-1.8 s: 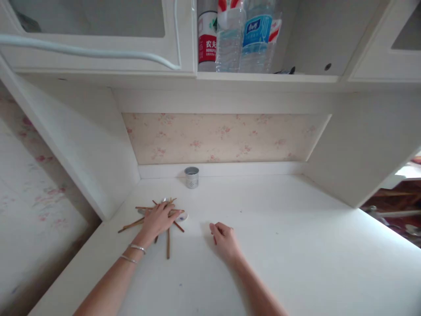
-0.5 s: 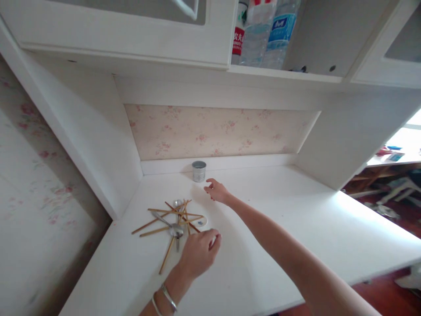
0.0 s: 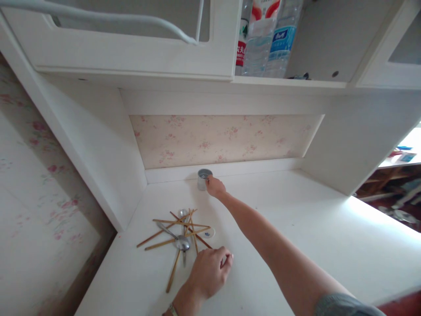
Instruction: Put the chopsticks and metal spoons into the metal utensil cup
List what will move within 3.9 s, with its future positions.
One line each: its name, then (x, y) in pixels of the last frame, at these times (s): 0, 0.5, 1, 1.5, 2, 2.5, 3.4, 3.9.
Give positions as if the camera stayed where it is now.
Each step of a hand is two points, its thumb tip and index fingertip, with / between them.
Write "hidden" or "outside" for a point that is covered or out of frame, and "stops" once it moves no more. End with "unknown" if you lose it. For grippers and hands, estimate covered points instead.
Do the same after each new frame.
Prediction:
metal utensil cup: (204, 179) (222, 193) (232, 218) stops
wooden chopstick: (180, 224) (180, 224) (180, 224) (180, 224) (197, 223) (192, 198) (236, 192) (236, 193)
left hand: (231, 256)/(231, 261) (228, 250)/(228, 256) (225, 243)/(224, 248) (209, 231)/(208, 233) (185, 223)/(186, 224) (192, 199)/(191, 200) (233, 190)/(228, 193) (235, 195)/(232, 198)
right hand: (207, 182)/(207, 180) (229, 195)/(228, 192) (243, 222)/(239, 218) (250, 220)/(247, 211) (250, 213)/(247, 211) (250, 212)/(245, 211) stops

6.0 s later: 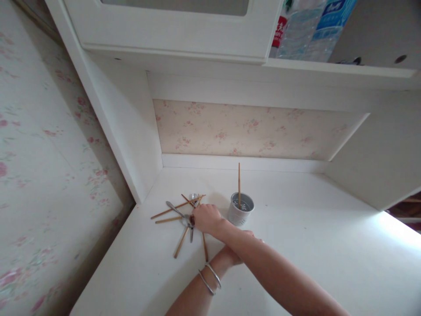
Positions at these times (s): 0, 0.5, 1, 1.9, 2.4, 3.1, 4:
wooden chopstick: (179, 219) (179, 218) (198, 203) (260, 166) (246, 185) (244, 187) hidden
right hand: (198, 219)/(199, 217) (196, 217)/(197, 214) (210, 201)/(208, 199) (260, 161)/(262, 151) (246, 183)/(242, 183) (244, 186)/(240, 185) (251, 214)/(248, 194)

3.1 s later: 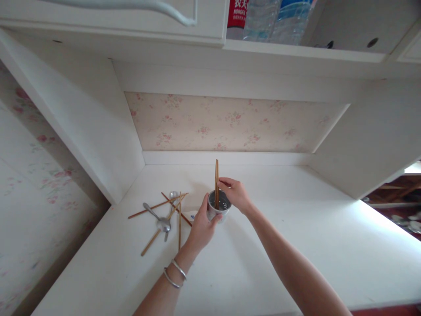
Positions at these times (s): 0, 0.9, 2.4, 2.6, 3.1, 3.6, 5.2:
metal utensil cup: (218, 205) (223, 206) (232, 209) (232, 208) (233, 208) (235, 208) (219, 209)
wooden chopstick: (157, 206) (157, 206) (164, 192) (170, 182) (202, 161) (213, 182) hidden
right hand: (220, 182)/(216, 181) (223, 211)/(224, 191) (221, 220)/(222, 197) (221, 219)/(223, 197) (221, 220)/(223, 197) (221, 220)/(223, 196) (238, 210)/(244, 195)

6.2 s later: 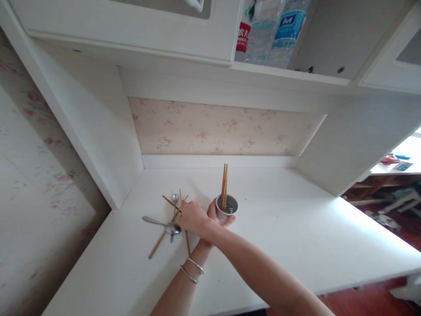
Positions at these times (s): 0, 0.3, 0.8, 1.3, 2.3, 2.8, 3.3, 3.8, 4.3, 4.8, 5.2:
wooden chopstick: (185, 225) (197, 182) (239, 182) (229, 188) hidden hidden hidden hidden hidden hidden hidden
wooden chopstick: (168, 226) (168, 226) (168, 226) (168, 226) (168, 226) (168, 226) (172, 218) (177, 207) (179, 185) (193, 167) (215, 166)
left hand: (235, 218)/(221, 199) (233, 218)/(227, 204) (236, 216)/(225, 198) (235, 216)/(224, 197) (237, 215)/(227, 196) (237, 218)/(228, 198) (180, 215)/(175, 219) (184, 204)/(180, 209) (185, 183)/(180, 186) (200, 166)/(195, 168) (223, 165)/(217, 164)
right hand: (184, 214)/(183, 208) (199, 186)/(201, 177) (241, 177)/(238, 178) (231, 188)/(226, 190) (234, 194)/(229, 189) (230, 213)/(227, 198) stops

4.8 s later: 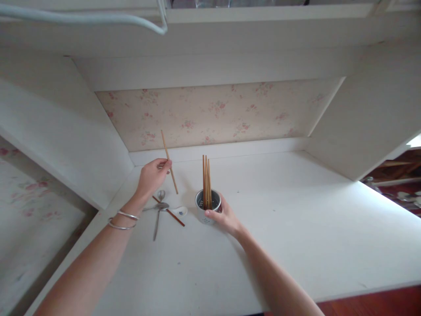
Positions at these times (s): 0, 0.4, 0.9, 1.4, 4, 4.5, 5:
metal utensil cup: (208, 205) (208, 206) (208, 206) (209, 206) (205, 220) (207, 217) (208, 217)
wooden chopstick: (169, 162) (187, 160) (199, 180) (202, 183) hidden hidden hidden
dark wooden chopstick: (168, 211) (168, 211) (168, 211) (168, 211) (182, 183) (227, 167) (217, 182)
left hand: (172, 162)/(170, 163) (189, 160)/(187, 158) (201, 181)/(201, 181) (204, 189)/(204, 187) (204, 214)/(204, 198) stops
right hand: (205, 213)/(208, 193) (205, 213)/(208, 193) (206, 214)/(208, 192) (206, 214)/(208, 191) (190, 195)/(190, 198) (215, 187)/(217, 184) (213, 191)/(212, 191)

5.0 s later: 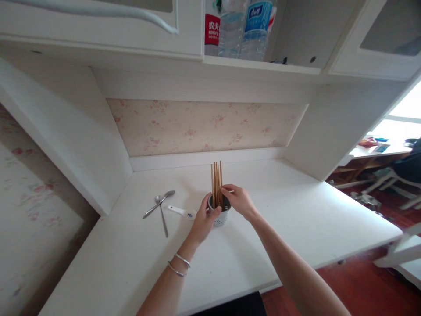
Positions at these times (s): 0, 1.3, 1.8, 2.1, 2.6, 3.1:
large metal spoon: (159, 204) (159, 204) (159, 204) (165, 198) (164, 184) (214, 187)
left hand: (219, 207)/(213, 193) (217, 206)/(212, 192) (190, 195)/(188, 193) (167, 200)/(166, 199) (167, 187)/(166, 188) (215, 188)/(213, 190)
right hand: (223, 189)/(220, 189) (229, 198)/(220, 193) (227, 203)/(222, 196) stops

